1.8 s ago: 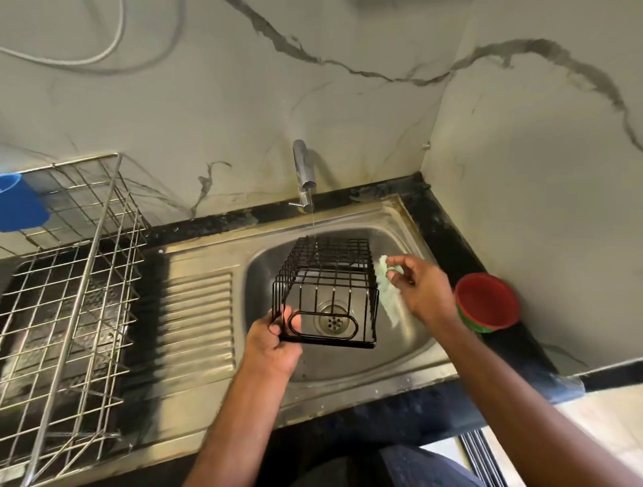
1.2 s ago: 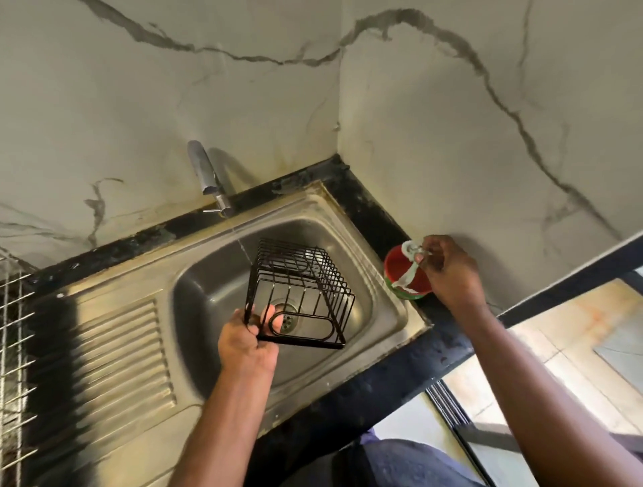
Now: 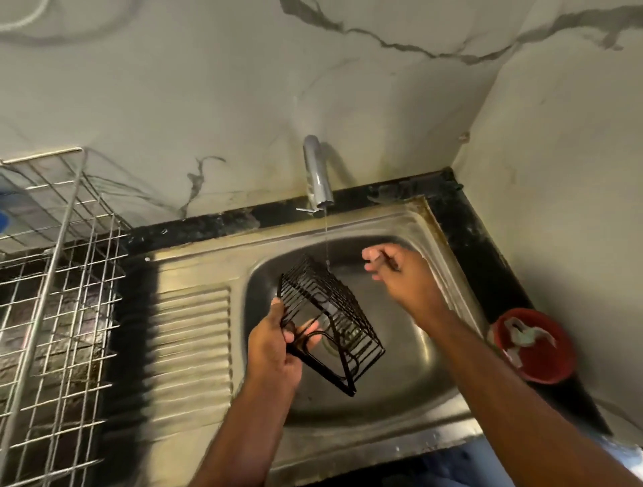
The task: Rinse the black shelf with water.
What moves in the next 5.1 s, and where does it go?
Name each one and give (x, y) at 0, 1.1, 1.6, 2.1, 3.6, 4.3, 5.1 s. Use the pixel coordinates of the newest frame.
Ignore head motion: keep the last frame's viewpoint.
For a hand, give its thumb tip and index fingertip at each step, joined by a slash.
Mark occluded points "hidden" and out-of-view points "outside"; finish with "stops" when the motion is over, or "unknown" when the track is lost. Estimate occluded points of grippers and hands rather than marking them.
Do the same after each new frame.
black wire shelf basket: (330, 323) (326, 312) (328, 302) (339, 286) (350, 304) (323, 304) (325, 299)
left hand: (280, 300)/(295, 309) (325, 259)/(333, 270) (328, 244)/(329, 250) (339, 245)/(343, 245) (306, 283)/(325, 277) (299, 279)/(317, 276) (332, 277)/(326, 271)
right hand: (373, 254)/(364, 252) (324, 232)/(316, 240) (338, 255)/(337, 244) (358, 245)/(359, 247) (361, 292)/(352, 267) (337, 284)/(331, 259) (377, 268)/(371, 244)

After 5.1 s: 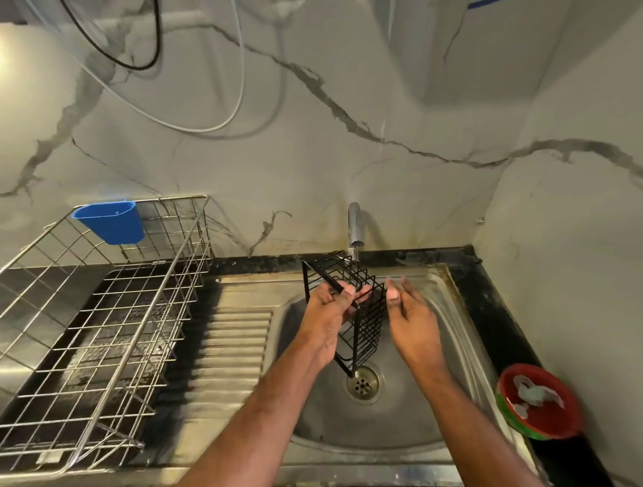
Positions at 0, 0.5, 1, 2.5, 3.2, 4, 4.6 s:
black wire shelf basket: (348, 309) (359, 324) (376, 322) (366, 304) (367, 299) (354, 299) (355, 298)
left hand: (355, 292)/(351, 288) (365, 292)/(371, 292) (327, 278)/(344, 287) (280, 260)/(328, 281) (279, 253)/(331, 273) (321, 285)/(320, 281) (309, 263)/(317, 274)
right hand: (389, 289)/(388, 277) (368, 327)/(382, 295) (399, 303)/(400, 290) (390, 282)/(394, 271) (396, 279)/(401, 267) (389, 284)/(396, 268) (393, 276)/(399, 262)

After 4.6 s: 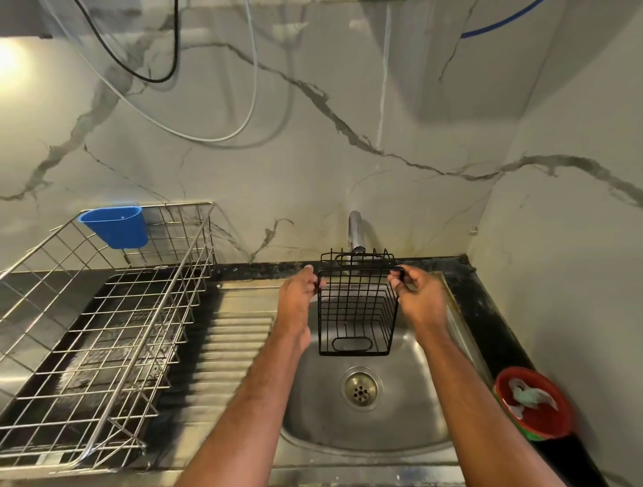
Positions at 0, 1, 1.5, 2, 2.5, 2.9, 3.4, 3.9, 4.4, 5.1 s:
black wire shelf basket: (357, 301) (353, 301) (351, 305) (347, 305) (344, 304) (343, 318) (348, 317) (345, 304) (341, 304) (332, 311)
left hand: (313, 266)/(321, 277) (308, 268)/(316, 277) (321, 276)/(313, 283) (320, 291)/(307, 295) (324, 305)/(309, 307) (320, 301)/(301, 305) (324, 298)/(316, 304) (328, 302)/(317, 309) (329, 314)/(331, 321) (327, 313)/(332, 321)
right hand: (393, 281)/(398, 268) (385, 278)/(393, 263) (384, 279)/(394, 266) (380, 278)/(387, 264) (376, 274)/(382, 259) (370, 275)/(372, 263) (376, 274)/(380, 261) (374, 274)/(376, 261) (370, 274)/(367, 261) (355, 274)/(352, 259)

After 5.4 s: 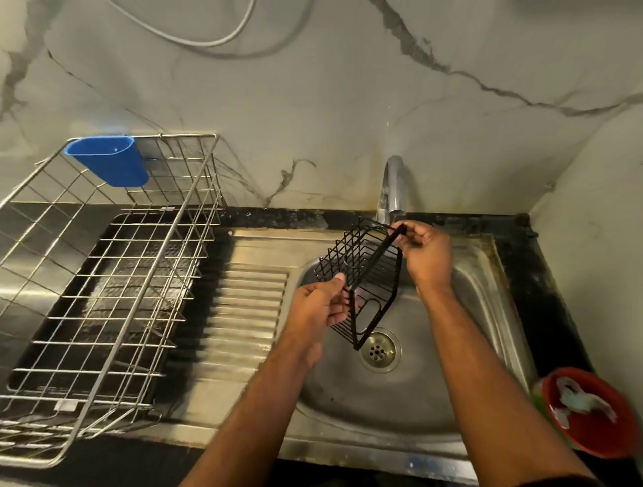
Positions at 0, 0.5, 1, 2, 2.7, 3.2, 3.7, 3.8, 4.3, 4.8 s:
black wire shelf basket: (361, 282) (403, 286) (437, 314) (416, 274) (444, 275) (433, 272) (420, 291) (418, 291) (425, 284) (450, 287)
left hand: (344, 277)/(351, 291) (359, 266)/(362, 259) (389, 248)/(400, 236) (360, 298)/(366, 308) (381, 298)/(384, 288) (373, 300)/(372, 286) (345, 277)/(353, 267) (347, 282)/(356, 269) (365, 296)/(366, 268) (382, 267)/(390, 265)
right hand: (396, 238)/(395, 222) (437, 253)/(444, 237) (462, 274)/(474, 265) (482, 244)/(475, 251) (522, 263)/(522, 255) (482, 275)/(511, 281) (497, 277)/(503, 279) (527, 259)/(503, 268) (496, 269)/(492, 274) (536, 273)/(518, 286)

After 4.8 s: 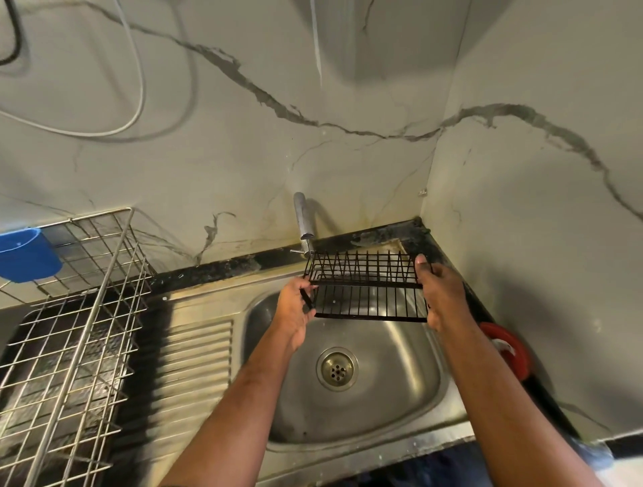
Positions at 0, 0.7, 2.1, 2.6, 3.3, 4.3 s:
black wire shelf basket: (366, 286) (371, 272) (365, 284) (358, 284) (338, 279) (311, 285)
left hand: (308, 286)/(316, 282) (308, 263)/(320, 264) (299, 281)/(308, 282) (293, 292)/(294, 290) (278, 289)/(276, 285) (253, 281)/(257, 288)
right hand: (420, 256)/(414, 270) (408, 262)/(432, 259) (413, 256)/(422, 259) (408, 252)/(408, 256) (389, 244)/(384, 245) (358, 239)/(357, 242)

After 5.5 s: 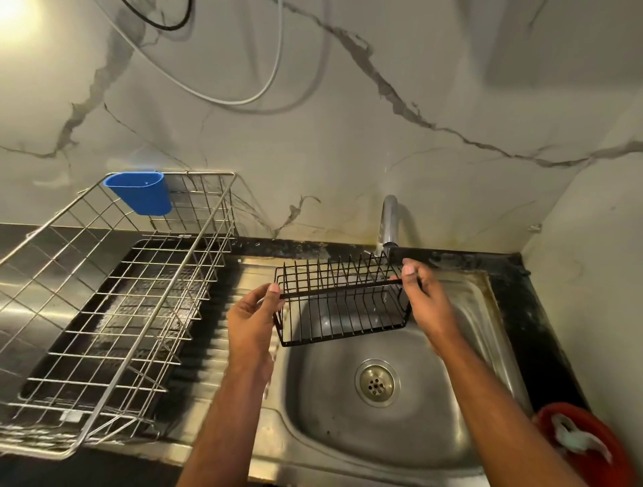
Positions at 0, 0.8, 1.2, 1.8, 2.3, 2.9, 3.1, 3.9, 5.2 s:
black wire shelf basket: (342, 299) (333, 312) (336, 310) (351, 302) (362, 302) (367, 301) (372, 302) (372, 308) (371, 327)
left hand: (278, 287)/(277, 285) (239, 301)/(255, 311) (276, 322)/(259, 317) (305, 342)/(281, 299) (304, 301)/(309, 310) (338, 340)/(321, 313) (343, 336)/(322, 312) (382, 322)/(385, 294) (374, 286)/(373, 274)
right hand: (408, 265)/(405, 257) (397, 273)/(398, 260) (399, 286)/(398, 264) (416, 307)/(414, 270) (428, 318)/(427, 285) (451, 301)/(441, 304) (445, 304)/(436, 311) (398, 292)/(398, 282) (386, 310)/(378, 283)

